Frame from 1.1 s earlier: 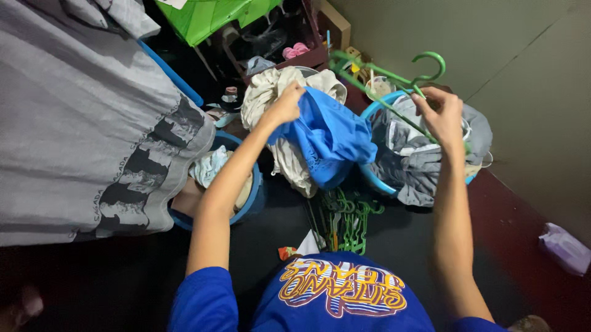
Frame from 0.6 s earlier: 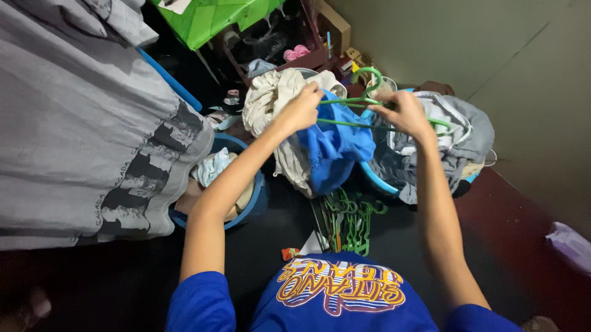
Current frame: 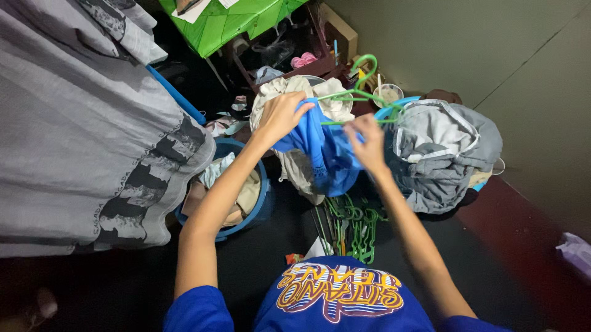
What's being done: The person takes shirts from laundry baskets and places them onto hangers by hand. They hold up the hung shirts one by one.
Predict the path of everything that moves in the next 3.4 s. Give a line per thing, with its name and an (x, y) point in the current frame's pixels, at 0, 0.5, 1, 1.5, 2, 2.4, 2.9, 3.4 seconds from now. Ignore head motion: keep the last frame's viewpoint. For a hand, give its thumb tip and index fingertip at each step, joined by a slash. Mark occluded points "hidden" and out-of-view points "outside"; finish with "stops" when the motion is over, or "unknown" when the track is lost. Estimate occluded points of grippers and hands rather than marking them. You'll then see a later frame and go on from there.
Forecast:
blue V-neck T-shirt: (323, 148) (312, 149) (327, 144) (343, 139) (340, 133) (325, 113) (210, 78) outside
green plastic hanger: (351, 103) (337, 92) (330, 101) (339, 92) (353, 78) (346, 33) outside outside
left hand: (313, 105)/(304, 103) (298, 103)/(286, 99) (281, 116)/(270, 111) (288, 108)/(278, 103) (279, 100)/(274, 83) (228, 92)/(225, 85) outside unknown
right hand: (348, 127)/(349, 124) (325, 137)/(327, 132) (396, 119)/(392, 111) (404, 92)/(401, 77) (419, 79)/(420, 76) (423, 38)/(419, 35) outside outside

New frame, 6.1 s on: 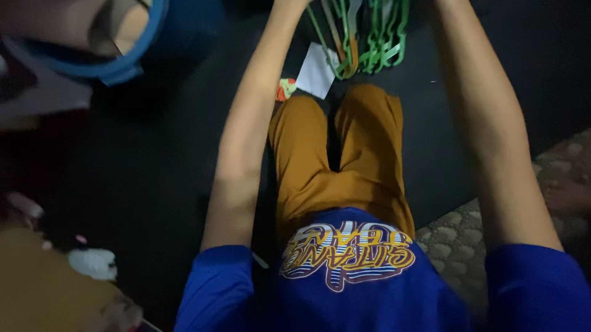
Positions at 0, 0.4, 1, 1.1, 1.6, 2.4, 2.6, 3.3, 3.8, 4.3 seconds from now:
left hand: (313, 9)/(311, 10) outside outside outside unknown

